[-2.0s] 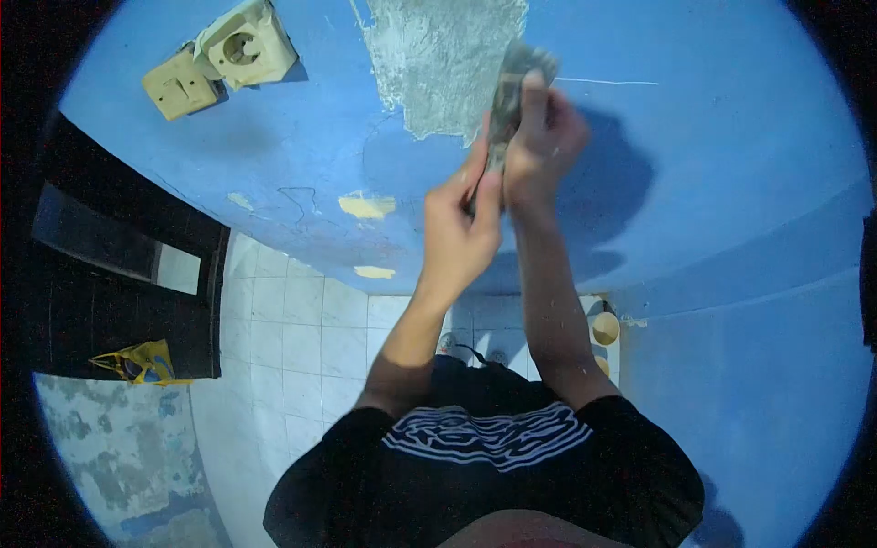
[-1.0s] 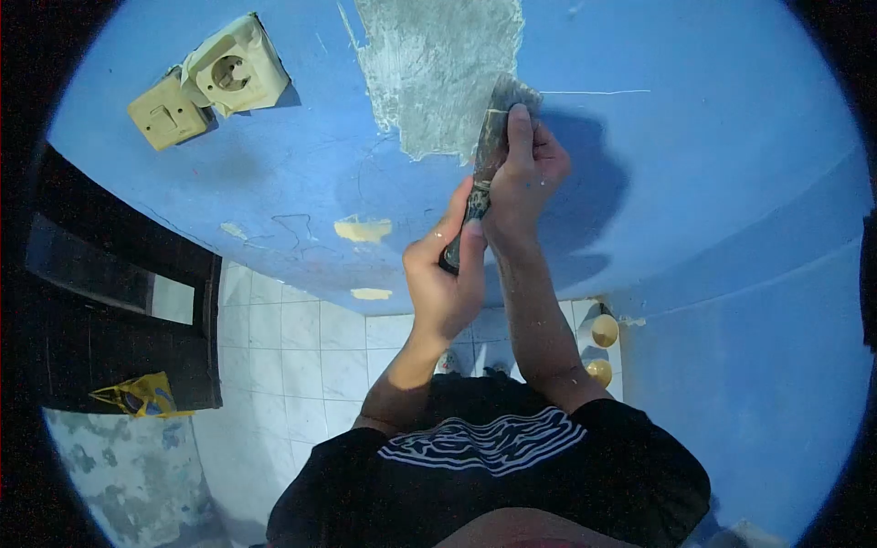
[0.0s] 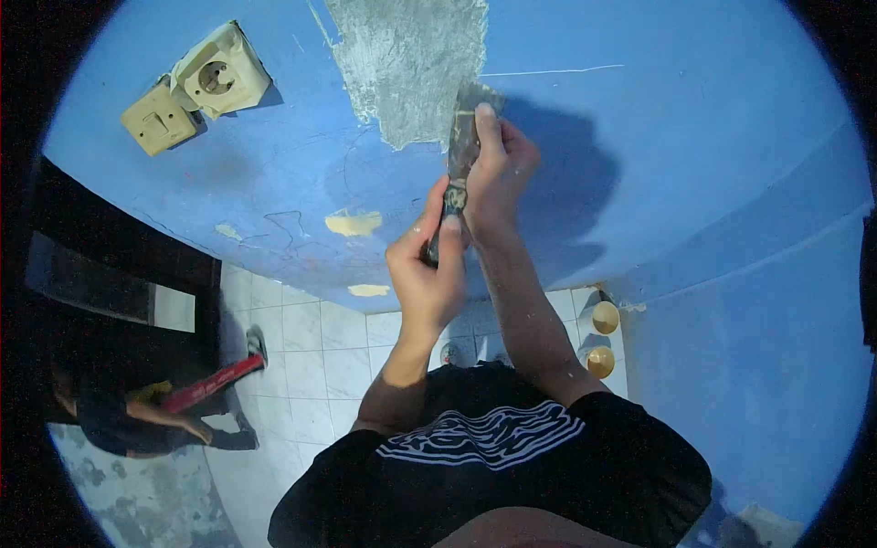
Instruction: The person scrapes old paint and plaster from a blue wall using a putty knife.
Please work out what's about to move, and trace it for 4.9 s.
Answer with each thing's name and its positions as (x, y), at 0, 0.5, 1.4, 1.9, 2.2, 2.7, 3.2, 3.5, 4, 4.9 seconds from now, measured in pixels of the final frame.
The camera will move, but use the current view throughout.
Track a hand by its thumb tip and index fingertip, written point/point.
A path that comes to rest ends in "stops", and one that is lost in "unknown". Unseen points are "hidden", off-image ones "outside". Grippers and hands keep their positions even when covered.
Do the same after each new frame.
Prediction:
metal putty knife with black handle: (459, 169) (466, 170) (462, 165) (465, 152) (467, 161) (461, 165) (465, 162) (460, 164) (463, 164) (452, 161)
right hand: (489, 105)/(480, 147) (491, 103)/(487, 145) (486, 104)/(480, 141) (492, 89)/(481, 125) (491, 97)/(486, 141) (490, 97)/(482, 141) (492, 95)/(477, 132) (487, 93)/(480, 138) (484, 97)/(482, 141) (473, 94)/(463, 133)

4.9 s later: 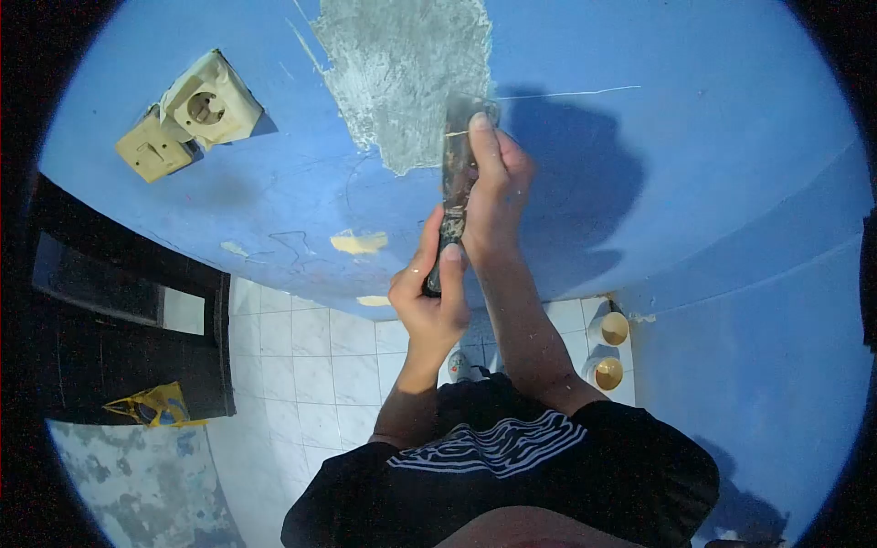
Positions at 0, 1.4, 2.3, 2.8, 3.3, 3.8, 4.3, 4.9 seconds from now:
metal putty knife with black handle: (455, 193) (438, 192) (440, 195) (424, 163) (430, 184) (446, 195) (438, 179) (450, 199)
left hand: (450, 248)/(433, 210) (442, 238)/(426, 198) (427, 243)/(423, 193) (404, 211)/(406, 170) (411, 229)/(413, 189) (434, 231)/(434, 192) (421, 217)/(423, 182) (434, 239)/(438, 197)
right hand: (477, 121)/(466, 163) (474, 110)/(449, 151) (474, 110)/(458, 157) (472, 90)/(445, 136) (469, 111)/(451, 163) (488, 113)/(465, 157) (487, 105)/(454, 143) (489, 112)/(459, 138)

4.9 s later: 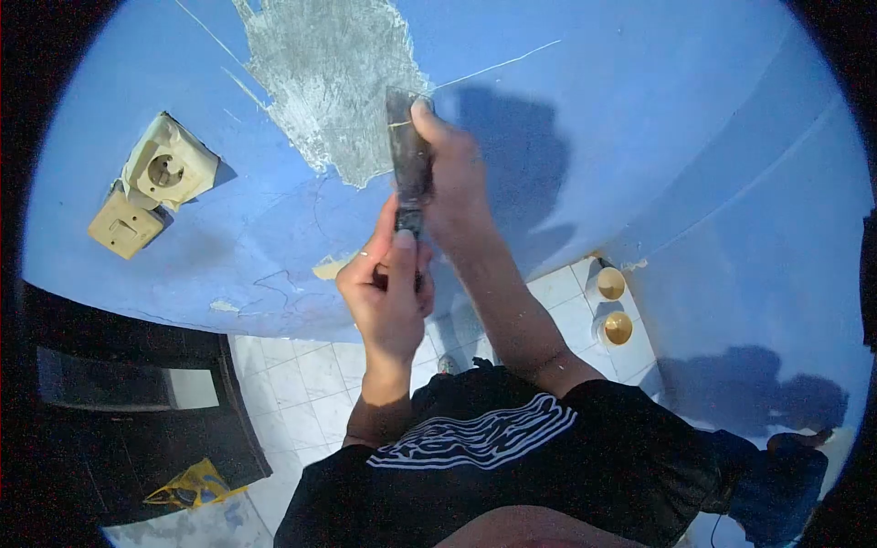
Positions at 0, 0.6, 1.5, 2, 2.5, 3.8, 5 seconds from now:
metal putty knife with black handle: (411, 192) (416, 166) (427, 184) (421, 193) (422, 183) (431, 180) (435, 165)
left hand: (407, 233)/(400, 194) (401, 214)/(399, 182) (416, 223)/(419, 191) (413, 241)/(405, 204) (416, 228)/(407, 194) (419, 225)/(411, 189) (422, 209)/(416, 177)
right hand: (425, 103)/(405, 134) (441, 98)/(420, 138) (455, 109)/(441, 137) (445, 114)/(428, 145) (457, 97)/(437, 140) (453, 99)/(435, 131) (463, 88)/(443, 118)

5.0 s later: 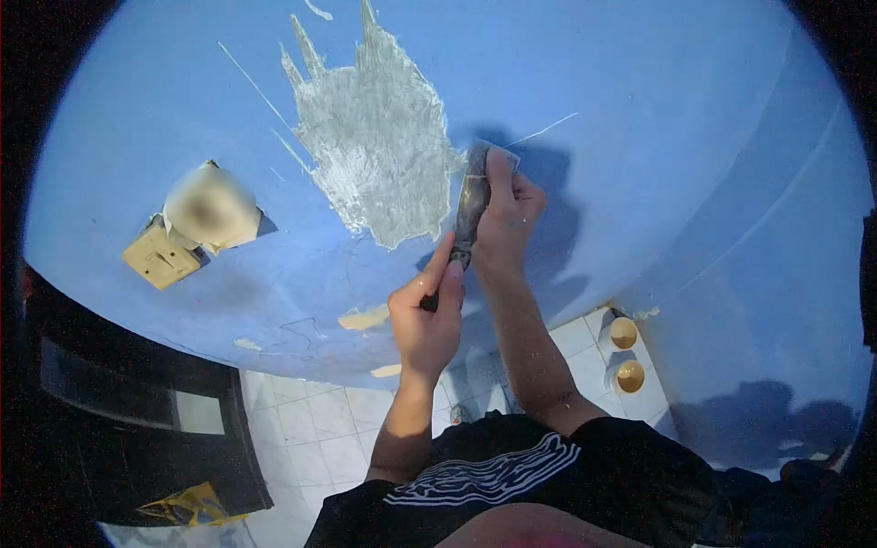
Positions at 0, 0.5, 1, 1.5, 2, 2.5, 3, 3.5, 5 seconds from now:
metal putty knife with black handle: (465, 234) (454, 250) (465, 239) (464, 235) (465, 238) (474, 226) (472, 236) (448, 258) (421, 252)
left hand: (451, 275)/(446, 244) (443, 279)/(440, 249) (451, 274)/(448, 243) (448, 268)/(446, 238) (453, 266)/(452, 238) (460, 263)/(458, 232) (462, 261)/(459, 233) (443, 294)/(432, 263) (403, 302)/(407, 273)
right hand: (491, 163)/(472, 190) (484, 171)/(465, 200) (494, 159)/(472, 193) (492, 154)/(472, 184) (495, 151)/(478, 187) (502, 148)/(488, 193) (503, 142)/(487, 184) (482, 185)/(467, 233) (345, 274)/(395, 250)

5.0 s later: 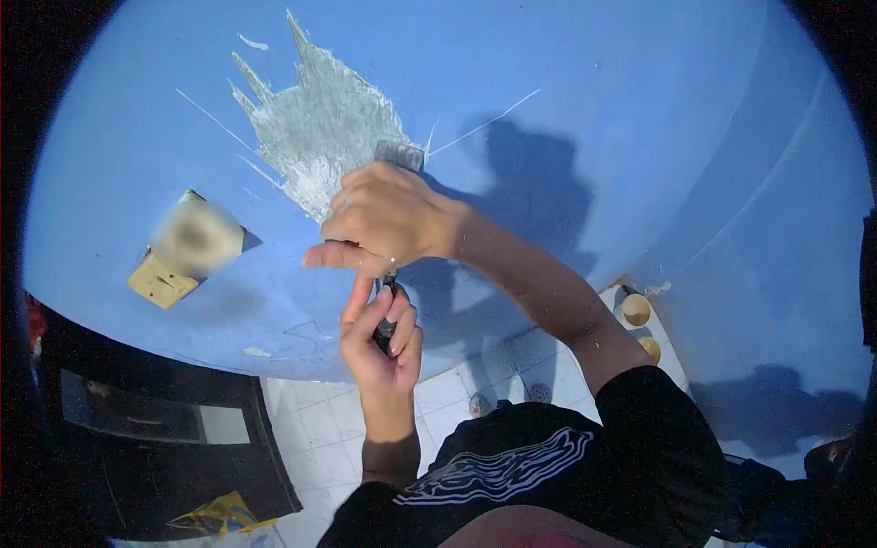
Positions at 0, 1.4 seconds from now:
left hand: (378, 298)/(380, 271) (376, 284)/(390, 286)

